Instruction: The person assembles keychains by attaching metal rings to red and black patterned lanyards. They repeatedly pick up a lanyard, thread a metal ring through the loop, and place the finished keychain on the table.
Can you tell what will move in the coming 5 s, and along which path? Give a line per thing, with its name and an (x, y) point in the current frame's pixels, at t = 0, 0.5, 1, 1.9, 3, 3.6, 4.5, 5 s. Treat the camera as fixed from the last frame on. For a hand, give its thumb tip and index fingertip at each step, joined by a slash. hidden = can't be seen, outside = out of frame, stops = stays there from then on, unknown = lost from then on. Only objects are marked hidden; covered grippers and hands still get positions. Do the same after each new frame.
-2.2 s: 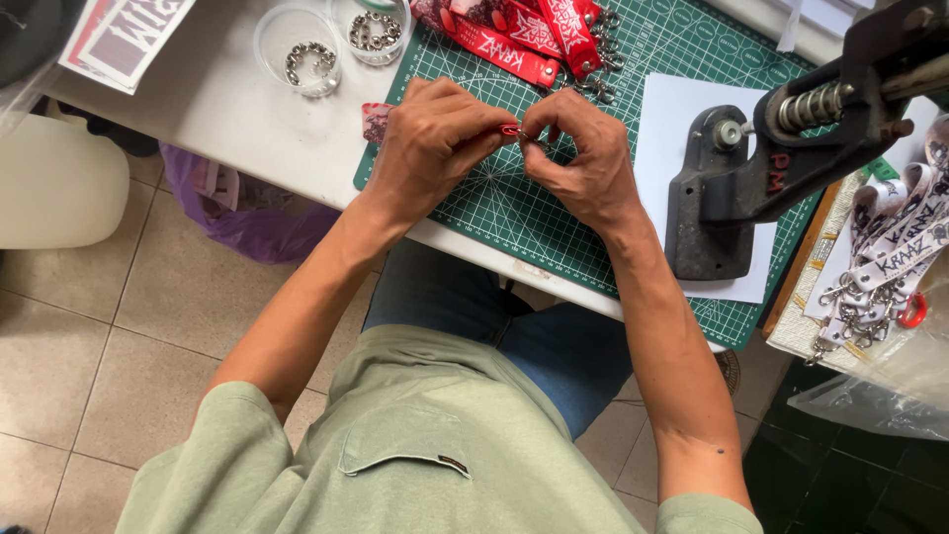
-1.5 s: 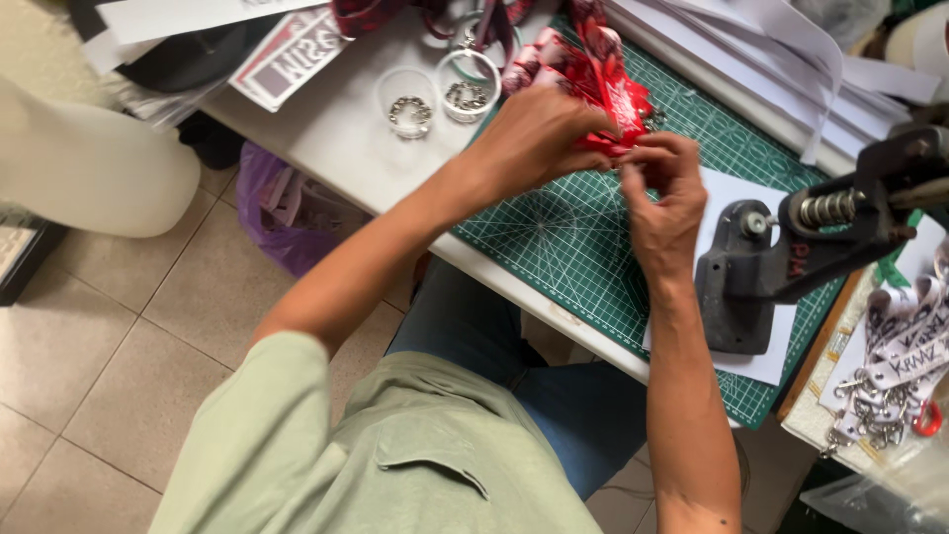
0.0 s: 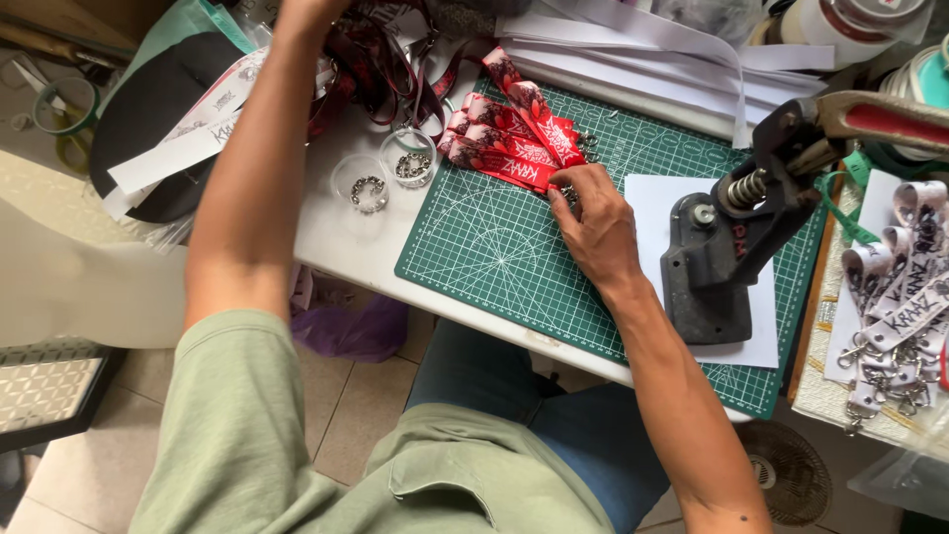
right hand: (551, 191)/(555, 180) (552, 190)/(555, 180) (544, 205)/(561, 151) (532, 249)/(544, 241) (539, 213)/(542, 207) (541, 213)/(542, 206) (555, 219)/(556, 206) (560, 201)/(565, 194)

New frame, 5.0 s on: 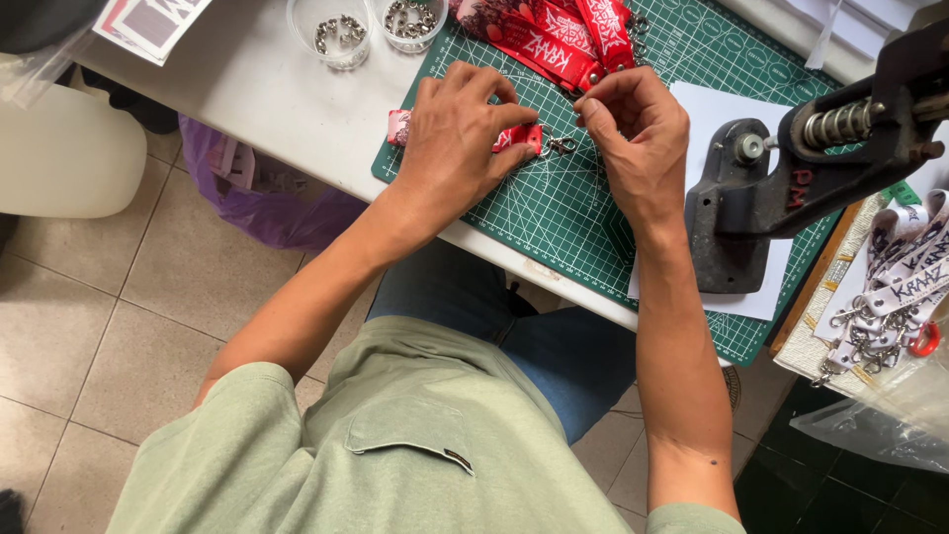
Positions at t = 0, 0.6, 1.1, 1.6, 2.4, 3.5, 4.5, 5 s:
red patterned lanyard keychain: (497, 138) (501, 140) (507, 141) (511, 143) (514, 140) (496, 135) (478, 134) (471, 147)
left hand: (538, 149)/(535, 114) (538, 153)/(526, 123) (538, 150)/(523, 131) (539, 149)/(524, 135) (539, 147)/(530, 131) (547, 147)/(536, 128) (521, 177)/(532, 158) (513, 185)/(525, 167)
right hand: (584, 101)/(590, 92) (550, 151)/(549, 137) (543, 152)/(549, 138) (540, 152)/(543, 115) (545, 143)/(548, 125) (552, 133)/(557, 116) (548, 169)/(552, 156) (532, 180)/(541, 170)

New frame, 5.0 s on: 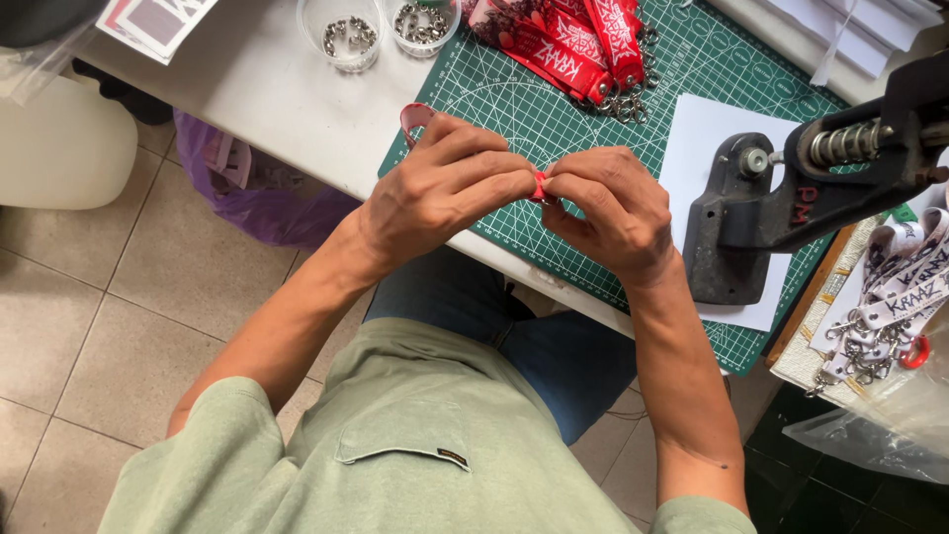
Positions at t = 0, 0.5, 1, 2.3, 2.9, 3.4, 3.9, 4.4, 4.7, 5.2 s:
red patterned lanyard keychain: (477, 154) (470, 173) (480, 153) (477, 140) (470, 141) (469, 142) (469, 142) (469, 142) (469, 142) (497, 152)
left hand: (519, 193)/(531, 177) (505, 203)/(526, 186) (521, 182)/(533, 166) (475, 116)/(478, 73) outside outside unknown
right hand: (537, 188)/(548, 179) (522, 207)/(539, 194) (544, 180)/(552, 172) (543, 162)/(545, 140) (549, 147)/(553, 117) (546, 146)/(548, 121) (559, 138)/(560, 123) (567, 140)/(580, 131) (574, 126)/(582, 121) (556, 156)/(550, 143)

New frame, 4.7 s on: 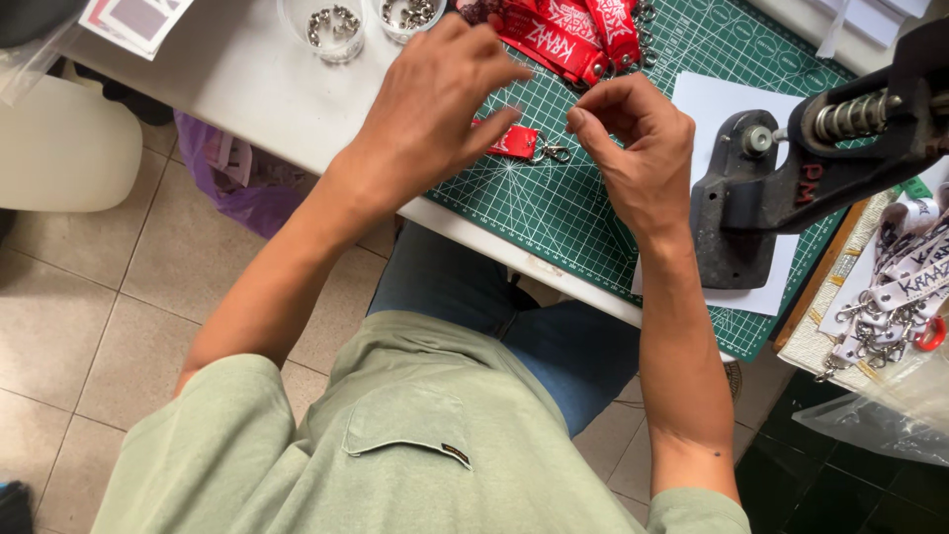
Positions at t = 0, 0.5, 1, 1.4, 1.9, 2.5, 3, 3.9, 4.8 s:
red patterned lanyard keychain: (497, 138) (492, 139) (496, 146) (502, 146) (501, 148) (503, 151) (513, 158) (478, 140) (461, 136)
left hand: (520, 114)/(524, 74) (513, 153)/(513, 127) (533, 163)/(523, 125) (533, 166)/(521, 137) (536, 167)/(523, 138) (522, 175)/(526, 119) (539, 176)/(538, 124) (554, 173)/(553, 154) (549, 171)/(551, 158)
right hand: (570, 110)/(579, 104) (553, 142)/(547, 128) (544, 158)/(536, 144) (539, 154)/(537, 140) (535, 151)/(546, 148) (541, 148)/(547, 124) (555, 165)/(559, 139) (568, 172)/(572, 162) (567, 177)/(573, 165)

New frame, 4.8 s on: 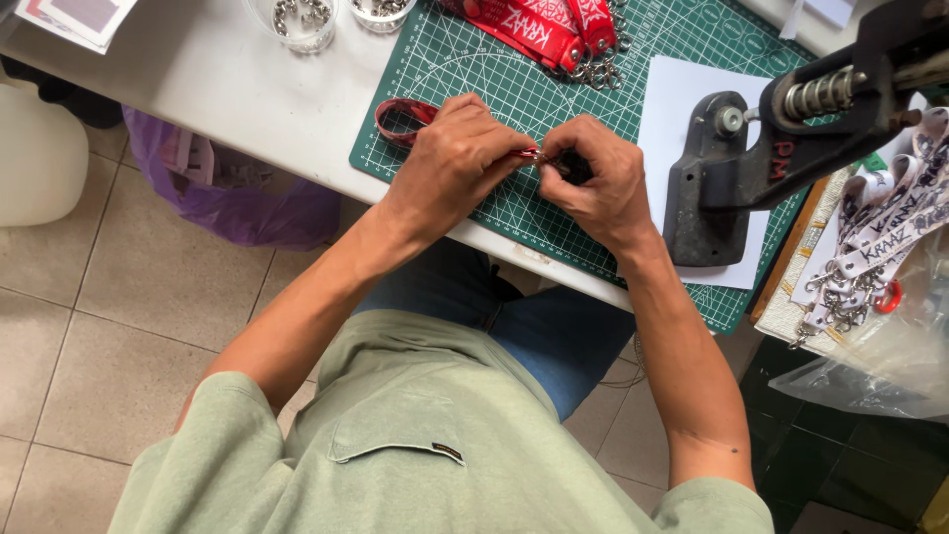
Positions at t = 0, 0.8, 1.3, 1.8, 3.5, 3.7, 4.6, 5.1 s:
red patterned lanyard keychain: (437, 126) (449, 119) (463, 107) (517, 119) (494, 43) stops
left hand: (526, 159)/(528, 145) (538, 156)/(535, 139) (561, 137)/(551, 122) (524, 130)/(508, 117) unknown
right hand: (544, 165)/(550, 152) (553, 154)/(556, 144) (569, 132)/(567, 109) (565, 130)/(561, 113) (560, 82)/(574, 65) (578, 99)/(583, 74) (547, 143)/(543, 108) (547, 139)/(542, 126)

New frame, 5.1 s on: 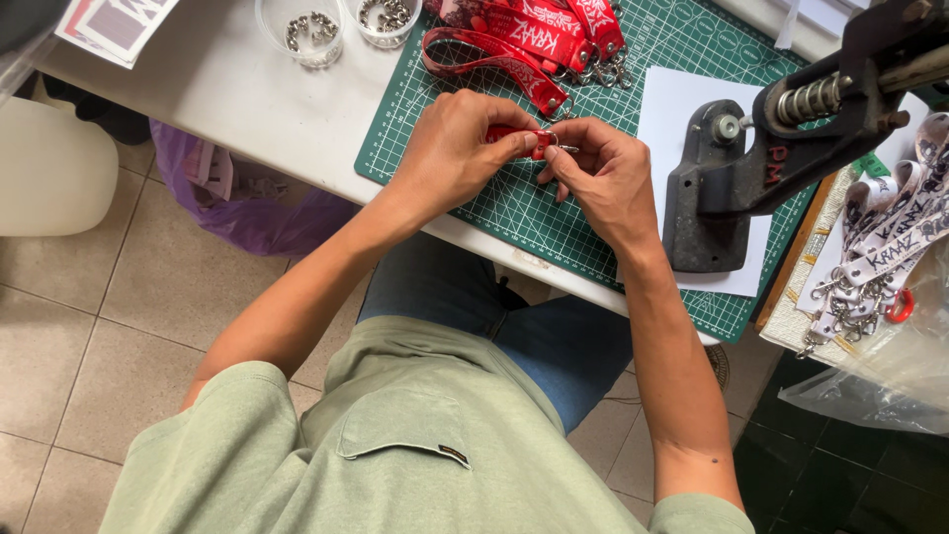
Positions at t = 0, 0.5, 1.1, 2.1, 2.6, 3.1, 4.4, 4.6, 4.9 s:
red patterned lanyard keychain: (507, 136) (513, 144) (510, 143) (484, 148) (444, 114) (441, 105) (441, 105) (441, 105) (496, 126)
left hand: (536, 138)/(537, 129) (540, 148)/(530, 132) (552, 156)/(538, 141) (554, 147)/(539, 123) outside outside (551, 146)/(548, 132) (531, 130)/(531, 109) (520, 139)/(526, 105)
right hand: (549, 149)/(543, 137) (549, 150)/(546, 149) (554, 152)/(552, 148) (561, 148)/(560, 146) (542, 134)/(551, 116) (559, 126)/(563, 104) (563, 137)/(568, 128) (575, 129)/(576, 125) (562, 131)/(563, 124)

